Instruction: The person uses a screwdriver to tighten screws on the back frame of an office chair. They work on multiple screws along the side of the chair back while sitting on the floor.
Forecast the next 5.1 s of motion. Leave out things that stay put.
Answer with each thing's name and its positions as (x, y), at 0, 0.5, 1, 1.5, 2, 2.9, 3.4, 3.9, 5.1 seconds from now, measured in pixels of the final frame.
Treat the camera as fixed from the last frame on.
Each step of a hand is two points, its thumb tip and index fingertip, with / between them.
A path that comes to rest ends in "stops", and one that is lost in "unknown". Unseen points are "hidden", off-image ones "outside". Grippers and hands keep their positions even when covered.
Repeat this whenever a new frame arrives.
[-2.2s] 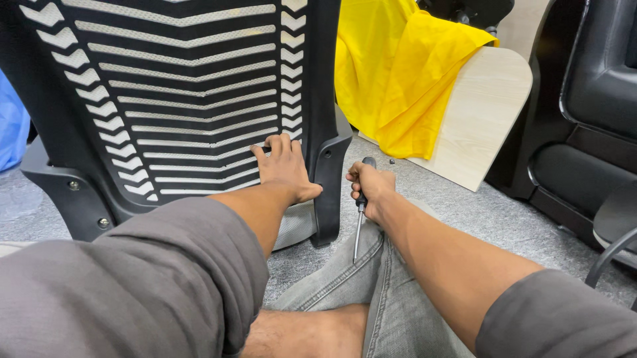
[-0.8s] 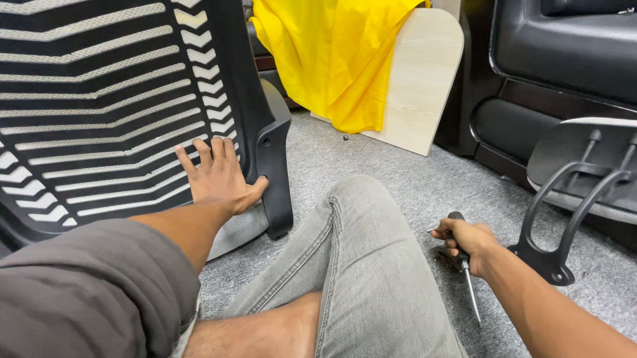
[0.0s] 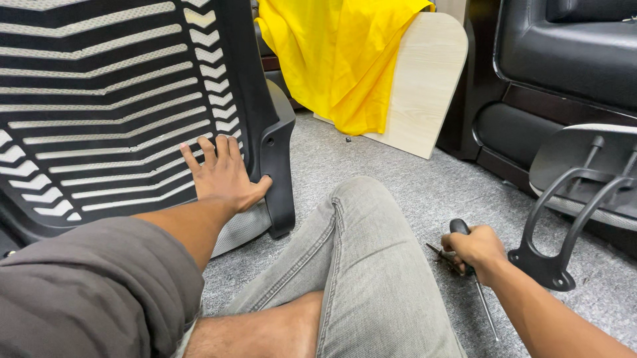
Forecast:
black-handled screwdriver: (471, 271) (470, 276) (457, 233) (398, 153) (325, 177) (295, 206) (294, 204) (284, 204) (280, 198)
right hand: (445, 243)/(451, 248) (438, 254)/(451, 258) (437, 186)/(445, 204) (404, 145)/(416, 147) (346, 173)/(326, 180) (304, 205)/(299, 210) (302, 202)/(297, 206) (288, 210)/(284, 214) (285, 216)/(289, 209)

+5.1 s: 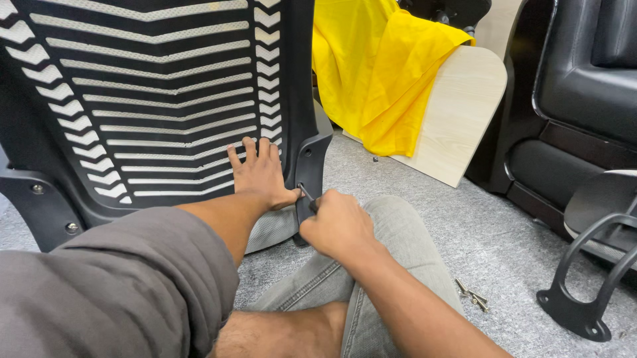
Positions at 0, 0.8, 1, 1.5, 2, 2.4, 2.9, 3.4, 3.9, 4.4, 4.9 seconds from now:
right hand: (318, 223)/(321, 216) (312, 222)/(321, 217) (324, 223)/(323, 218) (323, 203)/(318, 210) (334, 195)/(326, 198) (317, 206)/(313, 211) (325, 204)/(318, 207) (314, 210)/(309, 218) (324, 210)/(319, 212) (320, 224)/(319, 214) (316, 215)/(312, 217)

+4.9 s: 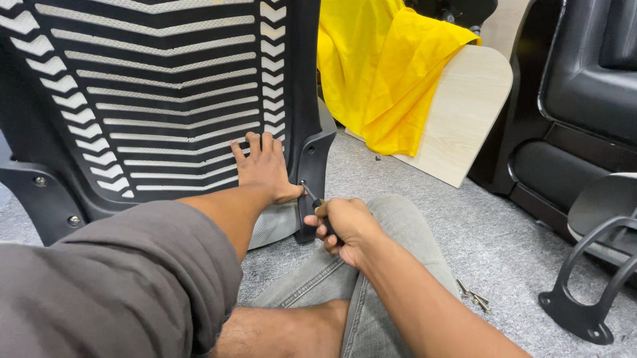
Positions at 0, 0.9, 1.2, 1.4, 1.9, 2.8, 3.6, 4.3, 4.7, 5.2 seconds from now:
right hand: (320, 212)/(317, 213) (328, 217)/(331, 199) (334, 204)/(324, 204) (333, 204)/(324, 204) (332, 212)/(328, 203) (322, 209)/(319, 199) (331, 216)/(323, 219) (328, 211)/(325, 207) (326, 225)/(325, 215) (323, 208)/(318, 208)

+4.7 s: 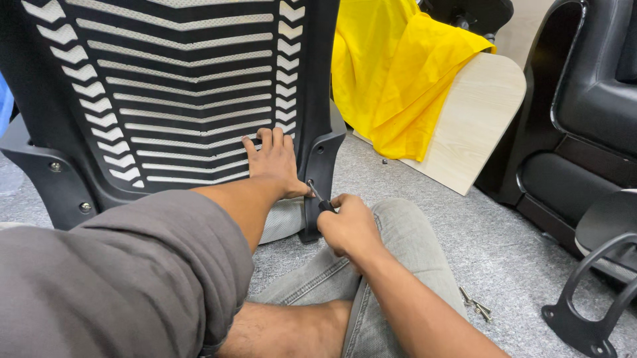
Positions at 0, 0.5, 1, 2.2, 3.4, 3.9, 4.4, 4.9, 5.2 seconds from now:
right hand: (332, 226)/(332, 215) (330, 208)/(325, 208) (324, 210)/(325, 203) (325, 237)/(329, 199) (340, 219)/(333, 204) (342, 202)/(330, 203) (328, 217)/(327, 203) (328, 212)/(322, 202) (331, 225)/(329, 204)

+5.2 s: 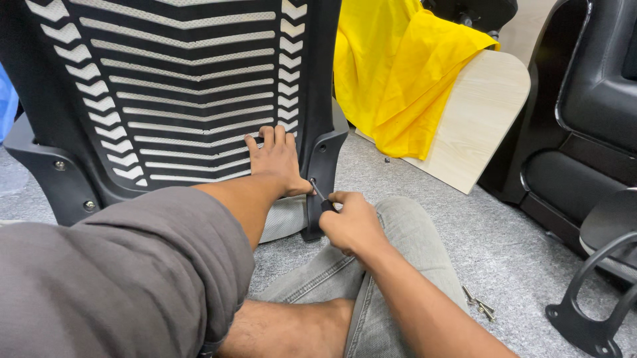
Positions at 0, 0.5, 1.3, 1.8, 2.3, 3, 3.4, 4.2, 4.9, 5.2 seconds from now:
right hand: (335, 224)/(333, 204) (329, 219)/(324, 211) (334, 220)/(328, 217) (343, 205)/(335, 210) (328, 216)/(325, 214) (326, 231)/(326, 223) (343, 202)/(332, 203) (347, 206)/(339, 208) stops

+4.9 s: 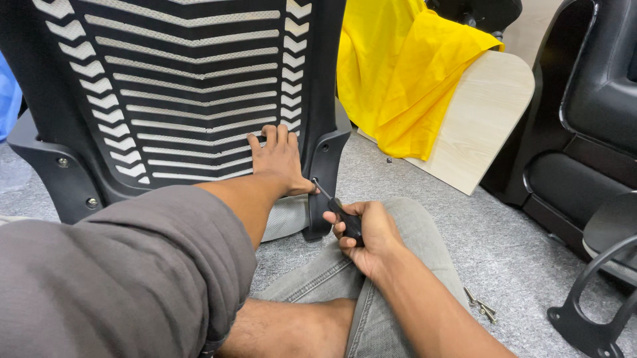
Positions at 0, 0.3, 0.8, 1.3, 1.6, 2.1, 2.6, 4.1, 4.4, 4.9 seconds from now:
right hand: (350, 209)/(337, 209) (350, 207)/(336, 207) (343, 209)/(336, 211) (350, 210)/(335, 209) (348, 217)/(331, 214) (350, 214)/(335, 213) (329, 224)/(332, 222) (334, 208)/(331, 204) (330, 224)/(329, 217) (328, 221)/(325, 217)

